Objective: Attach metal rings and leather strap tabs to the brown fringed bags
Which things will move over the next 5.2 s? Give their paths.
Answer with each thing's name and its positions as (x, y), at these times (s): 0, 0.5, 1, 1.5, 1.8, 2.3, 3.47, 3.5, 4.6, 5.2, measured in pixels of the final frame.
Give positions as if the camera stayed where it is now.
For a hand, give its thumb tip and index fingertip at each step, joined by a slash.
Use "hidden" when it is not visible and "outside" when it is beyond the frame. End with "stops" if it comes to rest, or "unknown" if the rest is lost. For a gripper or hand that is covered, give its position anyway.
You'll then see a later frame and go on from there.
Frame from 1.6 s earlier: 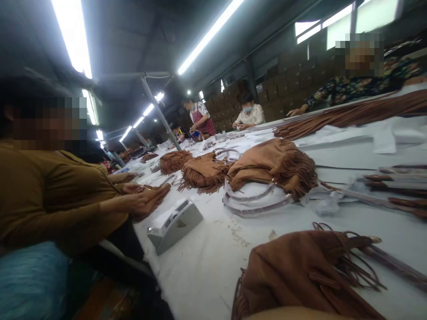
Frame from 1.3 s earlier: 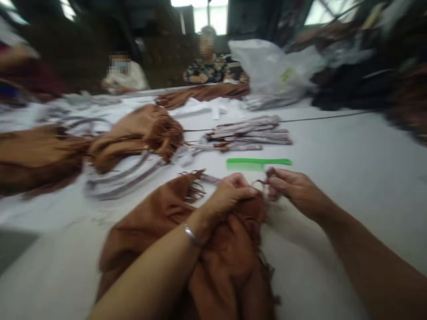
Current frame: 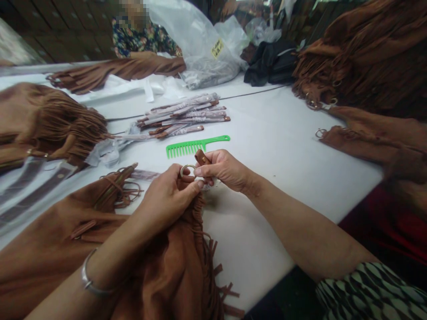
brown fringed suede bag: (133, 258) (137, 254) (132, 261) (144, 254) (147, 257) (125, 306) (92, 264) (91, 263) (57, 255) (61, 258)
plastic-wrapped leather strap: (204, 165) (205, 169) (211, 169) (212, 176) (212, 171) (218, 184) (187, 185) (188, 184) (172, 179) (187, 181)
left hand: (204, 180)/(196, 175) (172, 174)/(185, 164) (176, 175)/(189, 181) (194, 176)/(199, 181) (202, 176)/(200, 181) (214, 190)/(206, 200) unknown
right hand: (194, 173)/(200, 171) (197, 165)/(199, 168) (207, 154)/(204, 167) (207, 171)/(210, 176) (203, 178)/(207, 179) (208, 187)/(215, 187) (182, 210)/(186, 210) (181, 207)/(186, 209) (182, 195)/(188, 197) (198, 209)/(204, 215)

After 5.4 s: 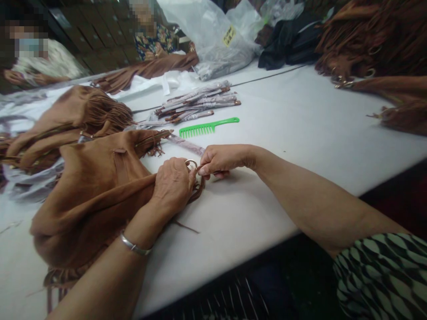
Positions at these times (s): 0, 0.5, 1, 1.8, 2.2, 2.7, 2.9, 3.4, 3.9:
left hand: (194, 168)/(186, 167) (192, 172)/(186, 168) (196, 173)/(188, 173) (191, 170)/(186, 169) (190, 170)/(185, 165) (191, 171)/(187, 169) (198, 178)/(194, 179) (199, 177)/(189, 173) (208, 193)/(199, 179)
right hand: (203, 174)/(209, 180) (200, 175)/(207, 181) (200, 171)/(207, 177) (198, 175)/(209, 179) (197, 172)/(207, 177) (195, 165)/(203, 171) (200, 174)/(209, 174) (201, 169)/(208, 173) (205, 175)/(211, 174)

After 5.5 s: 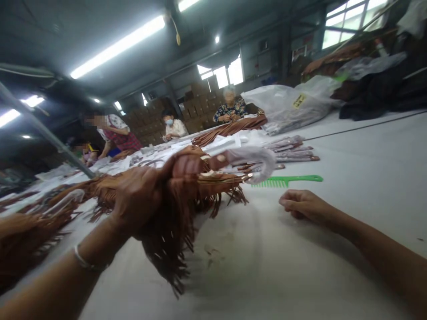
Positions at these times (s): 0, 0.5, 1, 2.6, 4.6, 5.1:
brown fringed suede bag: (170, 204) hidden hidden (156, 183) stops
plastic-wrapped leather strap: hidden hidden hidden (264, 161) outside outside
right hand: (280, 203)/(285, 205) (288, 212)/(289, 210) (288, 204)/(290, 204) (263, 162)/(270, 157) outside unknown

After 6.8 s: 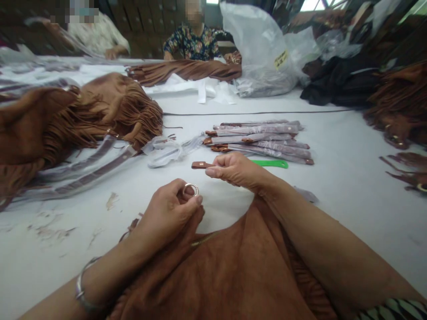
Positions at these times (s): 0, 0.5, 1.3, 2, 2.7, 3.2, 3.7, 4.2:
brown fringed suede bag: (223, 276) (222, 274) (222, 280) (222, 277) (220, 279) (229, 284) (223, 272) (220, 270)
plastic-wrapped leather strap: (247, 173) (257, 184) (255, 183) (255, 184) (255, 185) (256, 180) (256, 178) (257, 181)
left hand: (202, 195)/(193, 197) (204, 195)/(189, 183) (204, 196)/(190, 179) (204, 193)/(188, 174) (205, 193)/(192, 177) (210, 201)/(203, 182) (198, 188)/(191, 176) (196, 195)/(198, 178)
right hand: (203, 171)/(217, 176) (194, 189)/(199, 189) (197, 190)/(200, 189) (193, 190)/(198, 190) (195, 188)/(200, 189) (206, 186)/(212, 186) (200, 167)/(206, 183) (202, 173)/(207, 178)

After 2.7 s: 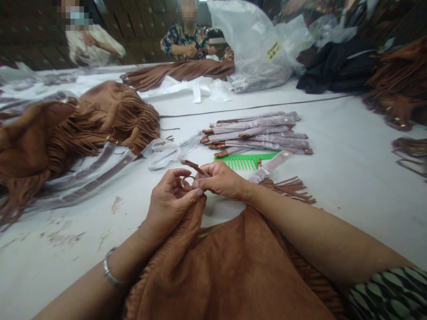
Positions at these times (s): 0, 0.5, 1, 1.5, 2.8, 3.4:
brown fringed suede bag: (223, 271) (232, 275) (227, 265) (223, 262) (218, 265) (218, 258)
left hand: (204, 191)/(190, 176) (209, 198)/(201, 180) (197, 187)/(190, 175) (195, 193)/(197, 177) (194, 194)/(191, 171) (179, 169)/(195, 178)
right hand: (194, 186)/(199, 188) (204, 184)/(210, 183) (196, 166)/(205, 181) (199, 172)/(205, 176) (193, 179)/(197, 184) (190, 181)/(205, 183)

